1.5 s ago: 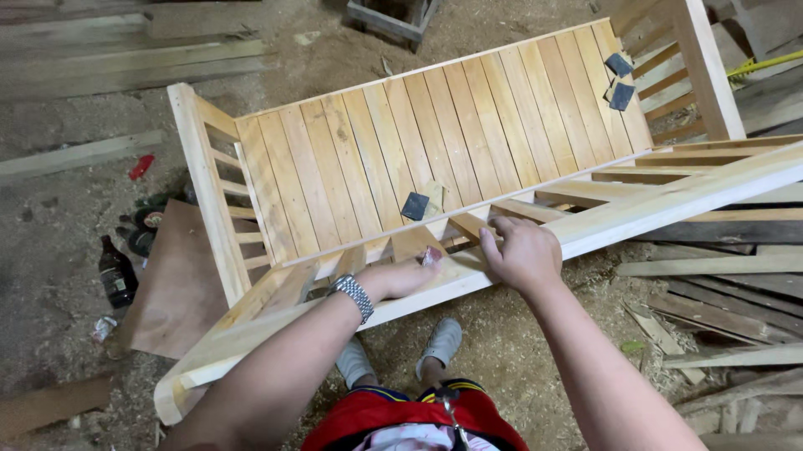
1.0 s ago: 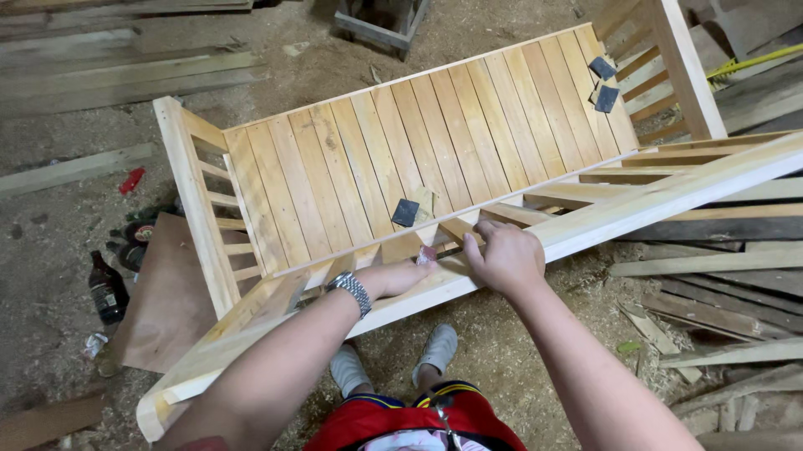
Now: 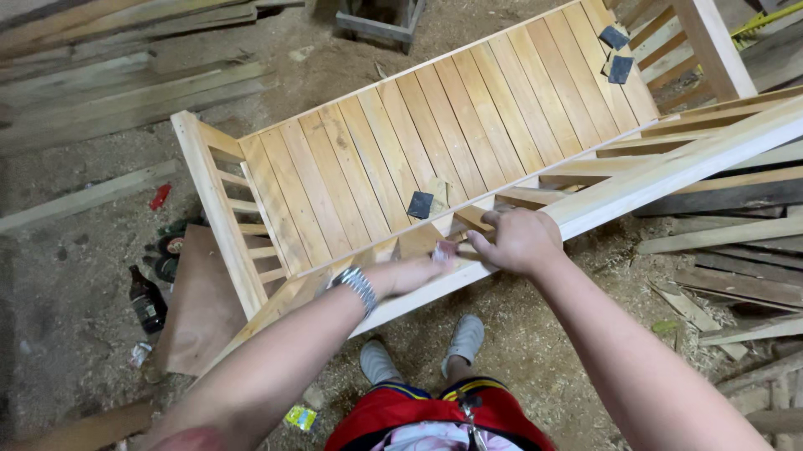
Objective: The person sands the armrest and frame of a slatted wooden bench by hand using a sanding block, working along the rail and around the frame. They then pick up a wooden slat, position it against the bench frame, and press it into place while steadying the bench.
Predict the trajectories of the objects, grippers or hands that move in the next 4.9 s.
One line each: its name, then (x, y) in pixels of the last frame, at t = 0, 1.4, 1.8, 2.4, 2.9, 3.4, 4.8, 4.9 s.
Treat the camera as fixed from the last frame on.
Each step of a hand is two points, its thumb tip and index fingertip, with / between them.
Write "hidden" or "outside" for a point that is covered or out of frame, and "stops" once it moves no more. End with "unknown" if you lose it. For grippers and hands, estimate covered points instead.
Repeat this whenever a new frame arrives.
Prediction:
reddish folded sandpaper: (444, 252) (472, 240) (462, 244) (524, 219) (521, 213) (525, 212) (570, 216) (542, 230)
left hand: (452, 263)/(448, 270) (478, 253)/(479, 257) (466, 255)/(467, 250) (537, 224)/(541, 217) (528, 218)/(528, 220) (538, 215)/(527, 232) (581, 232)/(591, 205) (552, 239)/(565, 219)
right hand: (470, 238)/(486, 221) (481, 208)/(488, 201) (519, 200)/(519, 186) (609, 196)/(672, 179) (611, 193)/(655, 173) (616, 190)/(647, 170) (622, 189)/(642, 171) (622, 189)/(642, 171)

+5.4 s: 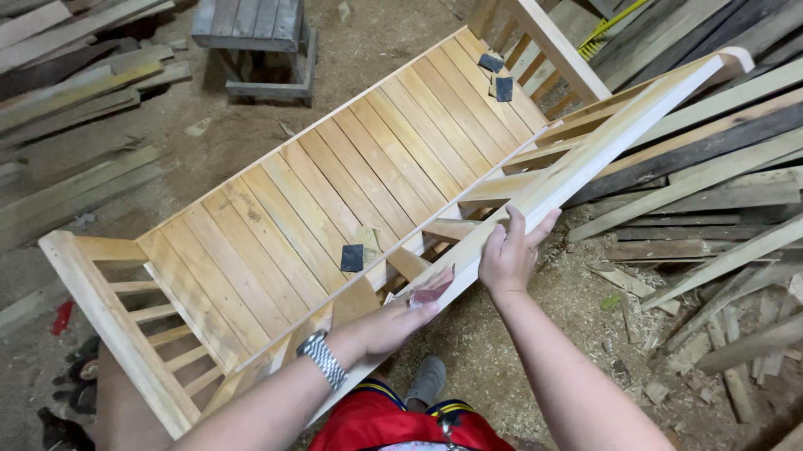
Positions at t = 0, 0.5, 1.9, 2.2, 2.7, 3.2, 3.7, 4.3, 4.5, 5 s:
reddish folded sandpaper: (430, 291) (436, 292) (423, 293) (428, 291) (405, 302) (372, 322) (366, 312) (457, 252) (430, 280) (505, 218)
left hand: (435, 305)/(449, 275) (447, 302)/(456, 270) (428, 302)/(443, 281) (428, 301)/(437, 288) (401, 316)/(407, 320) (370, 335)/(378, 336) (374, 326)/(389, 298) (461, 267)/(472, 247) (430, 292)/(446, 267) (511, 227)/(520, 210)
right hand: (500, 226)/(511, 203) (501, 222)/(513, 200) (503, 224)/(513, 203) (501, 223)/(510, 201) (499, 223)/(510, 200) (499, 224)/(511, 203) (494, 225)/(507, 206) (497, 226)/(518, 204) (523, 225)/(540, 200) (588, 178)/(593, 143)

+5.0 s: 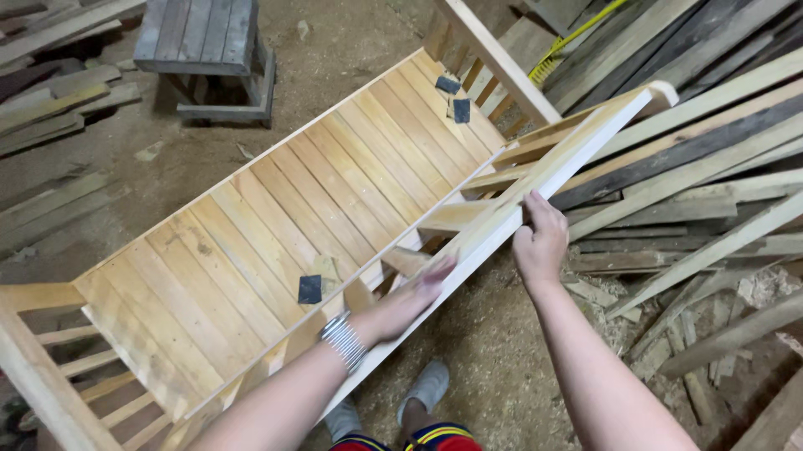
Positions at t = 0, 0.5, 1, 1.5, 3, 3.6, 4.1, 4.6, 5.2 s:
reddish folded sandpaper: (435, 274) (482, 232) (490, 229) (476, 234) (464, 241) (437, 247) (441, 240) (447, 231) (438, 232)
left hand: (439, 286)/(453, 263) (491, 246)/(490, 224) (501, 237)/(505, 214) (487, 246)/(491, 221) (467, 255)/(475, 228) (441, 249)/(448, 234) (446, 243)/(452, 231) (454, 233)/(460, 224) (448, 233)/(452, 224)
right hand: (522, 224)/(525, 189) (521, 197)/(533, 169) (520, 193)/(528, 167) (517, 191)/(524, 170) (515, 187)/(518, 169) stops

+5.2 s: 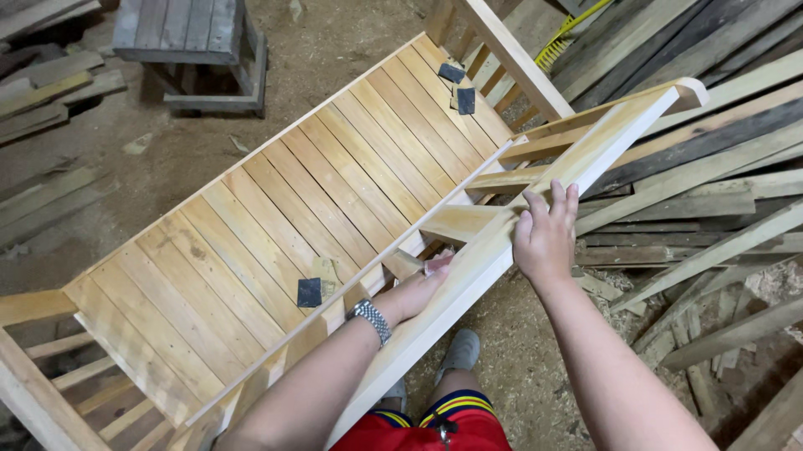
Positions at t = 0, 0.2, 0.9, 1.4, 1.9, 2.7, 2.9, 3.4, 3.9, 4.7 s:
reddish folded sandpaper: (438, 264) (412, 298) (412, 294) (420, 290) (429, 280) (472, 275) (486, 229) (506, 205) (524, 189) (494, 217)
left hand: (449, 268)/(454, 252) (417, 304)/(423, 283) (422, 300)/(427, 277) (429, 296)/(434, 273) (442, 287)/(451, 269) (479, 285)/(483, 266) (500, 229)/(500, 219) (521, 205)/(518, 204) (539, 189)/(536, 189) (506, 220)/(501, 219)
right hand: (524, 215)/(527, 193) (524, 216)/(526, 195) (524, 218)/(526, 196) (509, 226)/(525, 203) (504, 229)/(509, 214) (520, 220)/(520, 201) (528, 219)/(524, 195) (580, 166)/(576, 144) (583, 166)/(581, 144) (578, 161)/(577, 142)

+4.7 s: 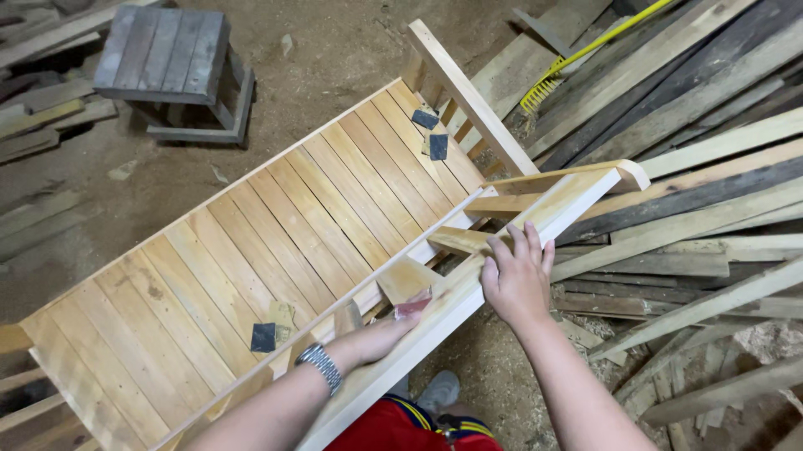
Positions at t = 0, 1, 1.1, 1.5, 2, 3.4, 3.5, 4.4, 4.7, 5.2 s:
reddish folded sandpaper: (413, 304) (430, 302) (435, 287) (445, 309) (453, 294) (432, 321) (435, 302) (417, 309) (421, 332) (399, 342)
left hand: (418, 312)/(424, 302) (436, 310)/(446, 290) (446, 292)/(450, 274) (459, 317)/(467, 284) (463, 305)/(465, 276) (439, 329)/(450, 302) (445, 309)/(453, 288) (426, 316)/(437, 293) (422, 341)/(436, 314) (399, 355)/(414, 327)

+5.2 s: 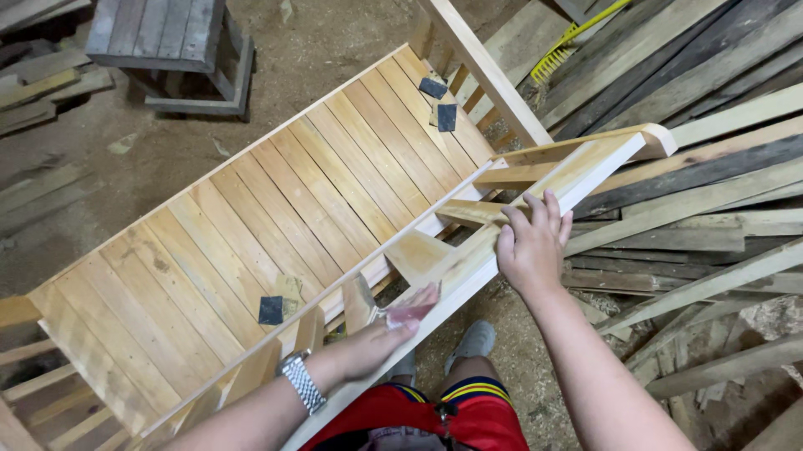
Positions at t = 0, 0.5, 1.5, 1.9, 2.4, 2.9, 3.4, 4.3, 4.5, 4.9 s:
reddish folded sandpaper: (412, 309) (417, 302) (395, 302) (389, 301) (424, 292) (447, 269) (469, 247) (462, 239) (469, 235) (475, 234)
left hand: (412, 322)/(426, 295) (422, 309)/(436, 282) (404, 307)/(419, 287) (397, 308)/(414, 292) (431, 299)/(436, 276) (454, 278)/(453, 264) (480, 257)/(476, 260) (474, 249)/(469, 267) (493, 234)/(465, 230) (491, 237)/(487, 260)
right hand: (506, 231)/(503, 211) (506, 230)/(505, 211) (508, 230)/(505, 211) (505, 229)/(504, 211) (506, 229)/(503, 211) (501, 231)/(503, 225) (499, 236)/(498, 232) (531, 236)/(513, 224) (539, 215)/(524, 194) (541, 209)/(531, 193)

